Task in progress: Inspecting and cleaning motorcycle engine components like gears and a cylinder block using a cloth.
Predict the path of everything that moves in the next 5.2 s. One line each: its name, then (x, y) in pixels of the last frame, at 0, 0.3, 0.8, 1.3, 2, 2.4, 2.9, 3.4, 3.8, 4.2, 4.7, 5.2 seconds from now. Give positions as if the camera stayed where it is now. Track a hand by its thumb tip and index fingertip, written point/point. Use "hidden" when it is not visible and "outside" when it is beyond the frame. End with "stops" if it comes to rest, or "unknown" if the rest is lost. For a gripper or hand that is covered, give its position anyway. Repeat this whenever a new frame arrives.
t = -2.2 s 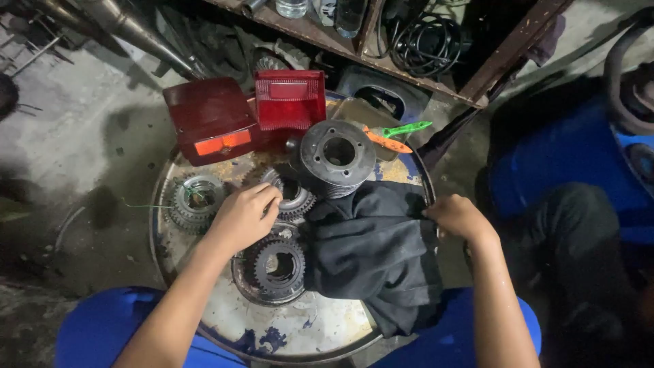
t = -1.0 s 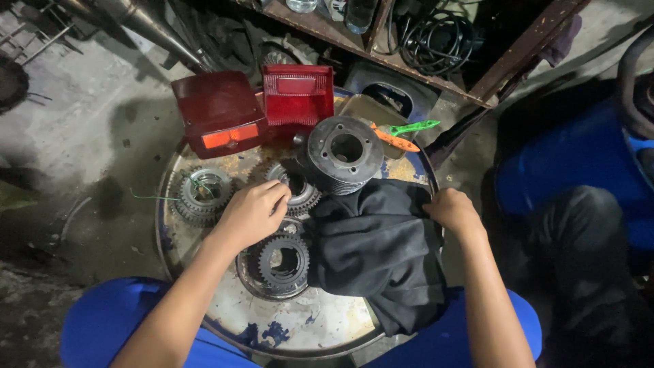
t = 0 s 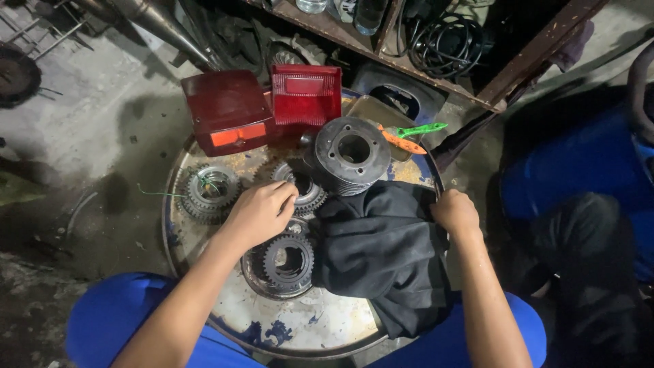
black cloth: (383, 255) (384, 254) (386, 253) (394, 247) (415, 230) (402, 244) (406, 245) (406, 245) (406, 242) stops
left hand: (293, 196)/(293, 202) (292, 195)/(292, 201) (292, 197)/(293, 202) (292, 196)/(294, 200) (281, 195)/(282, 200) (286, 195)/(290, 197) (306, 167)/(315, 145) (303, 172)/(305, 139) (304, 179)/(305, 146) (302, 177)/(306, 147) (299, 172)/(303, 146) (296, 170)/(301, 144)
right hand: (436, 205)/(443, 207) (438, 202)/(442, 204) (433, 190)/(442, 185) (456, 176)/(460, 174) (474, 105)/(481, 103) (394, 171)/(391, 164) (391, 178)/(381, 169) (381, 192)/(374, 181) (401, 169)/(393, 160) (387, 188)/(381, 183) (399, 177)/(392, 168) (417, 157)/(407, 149)

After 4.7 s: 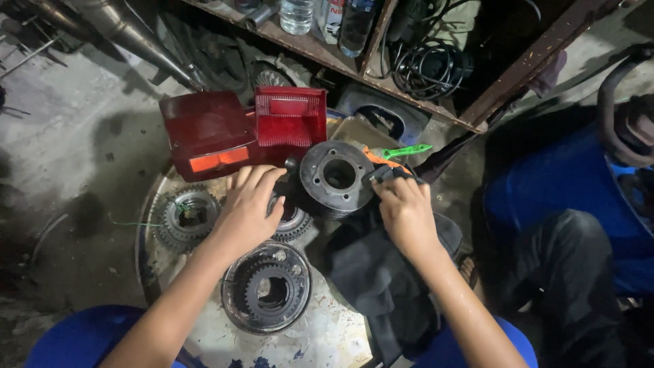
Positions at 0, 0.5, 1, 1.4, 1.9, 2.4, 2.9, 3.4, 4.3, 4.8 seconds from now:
left hand: (281, 200)/(285, 172) (278, 197)/(282, 171) (279, 198)/(284, 173) (279, 199)/(284, 173) (280, 198)/(285, 174) (276, 200)/(280, 177) (277, 187)/(285, 163) (286, 227)/(269, 176) (299, 240)/(278, 180) (288, 243)/(279, 180)
right hand: (384, 202)/(376, 193) (401, 182)/(391, 174) (391, 226)/(382, 210) (385, 229)/(367, 199) (404, 211)/(401, 198) (377, 198)/(371, 193) (367, 213)/(363, 208) (368, 213)/(363, 206) stops

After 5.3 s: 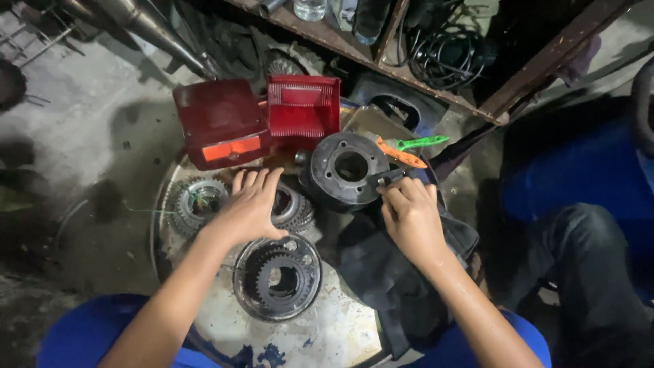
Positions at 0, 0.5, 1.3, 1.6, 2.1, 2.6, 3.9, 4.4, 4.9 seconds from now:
left hand: (286, 240)/(278, 172) (308, 209)/(291, 147) (310, 200)/(303, 139) (316, 206)/(296, 149) stops
right hand: (384, 199)/(380, 197) (384, 200)/(382, 198) (388, 193)/(384, 188) (389, 180)/(384, 174) (385, 186)/(382, 182) (376, 198)/(372, 197) (385, 192)/(381, 184) (389, 176)/(387, 170) (389, 179)/(387, 174)

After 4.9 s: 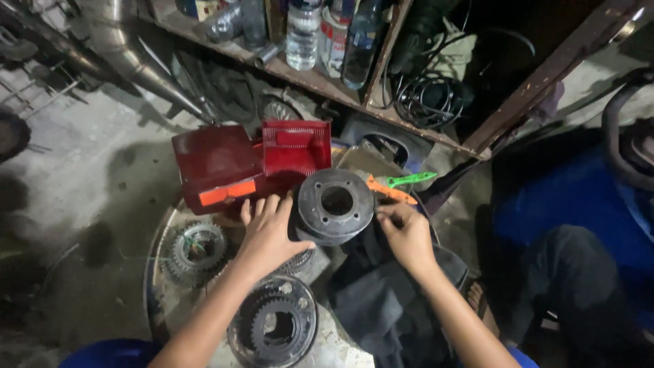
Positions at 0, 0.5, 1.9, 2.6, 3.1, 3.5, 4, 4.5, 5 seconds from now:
black cloth: (390, 296) (390, 293) (378, 270) (384, 260) (386, 262) (392, 265) (365, 258) (359, 259) (367, 262)
left hand: (310, 248)/(290, 194) (309, 248)/(288, 197) (308, 247)/(287, 197) (306, 244)/(285, 209) (351, 321)/(367, 285) (373, 297)/(378, 293) (331, 220)/(325, 213) (301, 215)/(295, 192) (293, 218)/(290, 200)
right hand: (379, 217)/(377, 212) (387, 226)/(382, 212) (391, 253)/(409, 249) (408, 240)/(421, 229) (379, 241)/(368, 231) (392, 239)/(382, 228) (385, 229)/(384, 192) (363, 217)/(364, 203) (359, 225)/(355, 223)

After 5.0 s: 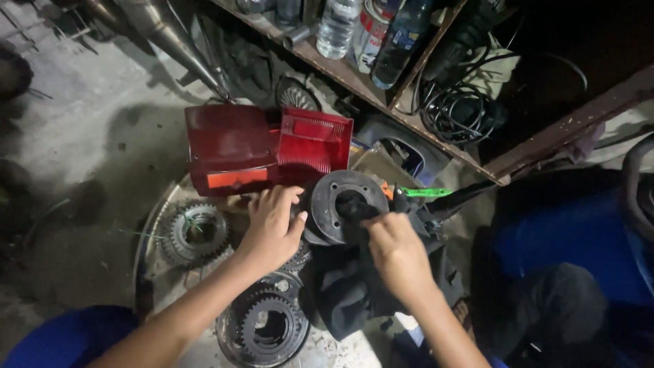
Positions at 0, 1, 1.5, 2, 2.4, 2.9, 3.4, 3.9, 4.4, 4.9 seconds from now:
left hand: (303, 216)/(303, 196) (297, 226)/(298, 208) (292, 223)/(295, 207) (293, 222)/(296, 209) (294, 222)/(295, 211) (288, 221)/(295, 213) (287, 224)/(295, 212) (292, 224)/(296, 213) (294, 225)/(294, 212) (289, 274)/(281, 205)
right hand: (371, 234)/(368, 232) (392, 219)/(388, 216) (372, 239)/(371, 238) (364, 242)/(360, 242) (358, 219)/(349, 215) (353, 217)/(345, 218) (368, 221)/(352, 221) (390, 226)/(376, 224) (401, 234)/(389, 230) (401, 235)/(386, 231)

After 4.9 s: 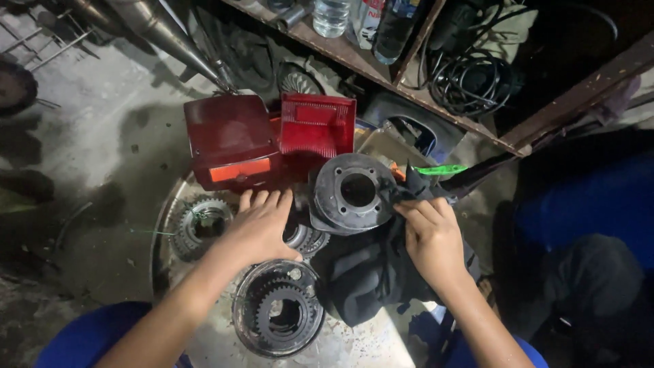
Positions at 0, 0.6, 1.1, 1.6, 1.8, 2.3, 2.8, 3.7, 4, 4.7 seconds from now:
steel gear: (282, 225) (277, 226) (271, 240) (254, 240) (264, 254) (289, 315) (290, 312) (274, 296) (259, 294) (255, 292)
left hand: (299, 262)/(287, 193) (294, 267)/(288, 193) (270, 287)/(284, 210) (255, 284)/(268, 207) (257, 303)/(276, 224) (280, 367)/(319, 283) outside/(336, 280) (270, 339)/(307, 273) (265, 337)/(290, 265) (297, 264)/(298, 238)

